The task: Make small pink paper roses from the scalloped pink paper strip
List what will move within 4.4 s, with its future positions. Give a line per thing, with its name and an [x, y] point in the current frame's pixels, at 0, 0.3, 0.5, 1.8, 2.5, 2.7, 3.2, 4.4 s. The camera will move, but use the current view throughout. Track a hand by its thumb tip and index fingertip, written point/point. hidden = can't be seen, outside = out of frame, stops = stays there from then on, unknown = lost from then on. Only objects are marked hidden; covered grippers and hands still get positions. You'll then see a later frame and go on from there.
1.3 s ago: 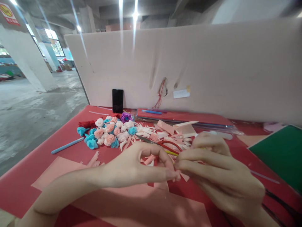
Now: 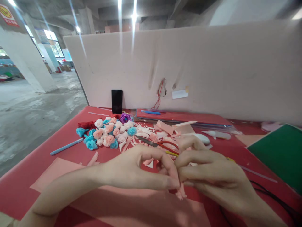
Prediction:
small pink paper rose: [181, 191] [181, 187] [181, 183] [170, 187] [181, 171] [178, 161] [174, 159] [169, 158]
left hand: [178, 185]/[173, 189] [181, 183]/[174, 186] [180, 181]/[174, 186] [171, 185]/[165, 187] [174, 166]/[173, 172] [173, 162]/[171, 165] [171, 157]/[166, 160] [163, 149]/[160, 153]
right hand: [181, 178]/[175, 187] [185, 180]/[177, 184] [183, 175]/[179, 180] [167, 186]/[171, 195] [171, 168]/[172, 183] [170, 158]/[174, 178] [166, 155]/[169, 171] [168, 158]/[164, 161]

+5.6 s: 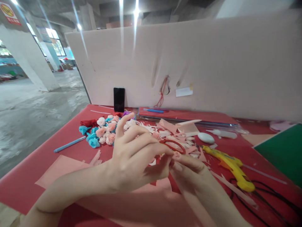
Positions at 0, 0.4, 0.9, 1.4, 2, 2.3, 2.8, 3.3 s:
small pink paper rose: [176, 156] [175, 158] [188, 167] [187, 163] [181, 157] [179, 155] [175, 153] [176, 158]
left hand: [165, 147]/[171, 157] [163, 148]/[170, 159] [168, 158]/[178, 172] [170, 158]/[176, 165] [183, 162]/[182, 168] [183, 162]/[179, 166] [177, 156]/[175, 162] [176, 159]/[176, 168]
right hand: [164, 163]/[168, 163] [166, 165]/[172, 172] [180, 163]/[180, 164] [182, 161]/[180, 162] [180, 164]/[183, 162] [174, 161]/[178, 162] [169, 161]/[168, 157] [172, 161]/[173, 163]

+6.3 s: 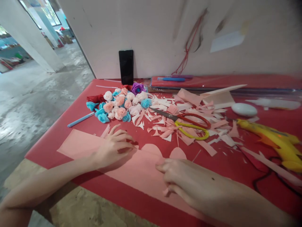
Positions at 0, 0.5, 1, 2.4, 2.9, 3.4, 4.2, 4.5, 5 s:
small pink paper rose: hidden hidden [161, 158] [179, 217] [181, 219] [186, 192] [200, 129] [225, 124] [223, 128]
pink paper petal: hidden hidden hidden hidden hidden [136, 147] [161, 126] [193, 112] [198, 103]
left hand: [133, 148]/[135, 148] [129, 142]/[130, 145] [134, 134]/[135, 137] [133, 148]/[132, 151] [135, 150]/[134, 151] [133, 147]/[136, 144] [157, 127]/[160, 120] [187, 116]/[193, 116] [192, 98]/[194, 109]

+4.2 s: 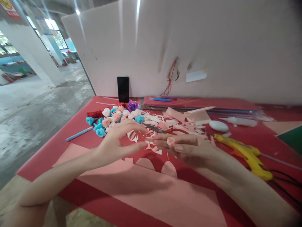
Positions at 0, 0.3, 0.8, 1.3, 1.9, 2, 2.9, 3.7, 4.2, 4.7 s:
small pink paper rose: [171, 143] [182, 139] [185, 141] [215, 150] [202, 128] [202, 128] [205, 133] [198, 137] [197, 138] [203, 133]
pink paper petal: [148, 140] [167, 130] [171, 124] [186, 127] [192, 123] [192, 123] [192, 125] [192, 131] [194, 133] [197, 129]
left hand: [146, 141]/[148, 136] [164, 133]/[168, 133] [167, 120]/[170, 128] [196, 126]/[191, 131] [197, 133]/[201, 132] [200, 134]/[202, 134] [191, 128]/[196, 127] [200, 144]/[203, 136] [204, 139]/[199, 145] [191, 130]/[196, 123]
right hand: [171, 146]/[167, 144] [182, 142]/[177, 140] [180, 138]/[181, 143] [196, 145]/[199, 152] [192, 129]/[195, 129] [193, 130]/[197, 130] [192, 133]/[195, 134] [187, 136]/[188, 136] [190, 137]/[199, 129] [194, 137]/[195, 137]

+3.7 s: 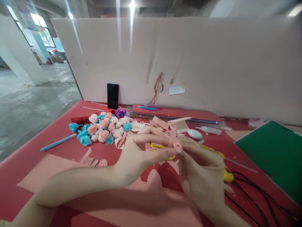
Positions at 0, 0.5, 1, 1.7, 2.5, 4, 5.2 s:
small pink paper rose: [178, 147] [177, 148] [182, 143] [177, 146] [173, 148] hidden [172, 157]
left hand: [180, 153]/[182, 147] [183, 150]/[179, 155] [172, 141]/[176, 134] [181, 148]/[176, 147] [176, 150]/[176, 155] [166, 165]/[157, 169] [172, 170]/[169, 154]
right hand: [169, 145]/[170, 146] [172, 147]/[179, 140] [175, 147]/[176, 147] [171, 150]/[176, 147] [163, 157]/[169, 149] [158, 172]/[166, 182] [166, 160]/[171, 166]

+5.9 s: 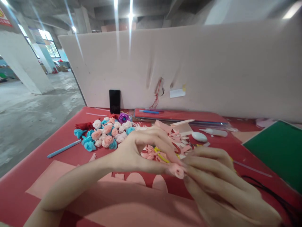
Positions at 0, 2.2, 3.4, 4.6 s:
small pink paper rose: [177, 171] hidden [179, 164] [166, 166]
left hand: [180, 177]/[176, 173] [167, 165]/[185, 156] [182, 170]/[176, 164] [171, 168]/[169, 171]
right hand: [183, 171]/[177, 176] [176, 165]/[170, 169] [183, 163]/[184, 175] [180, 166]/[178, 175]

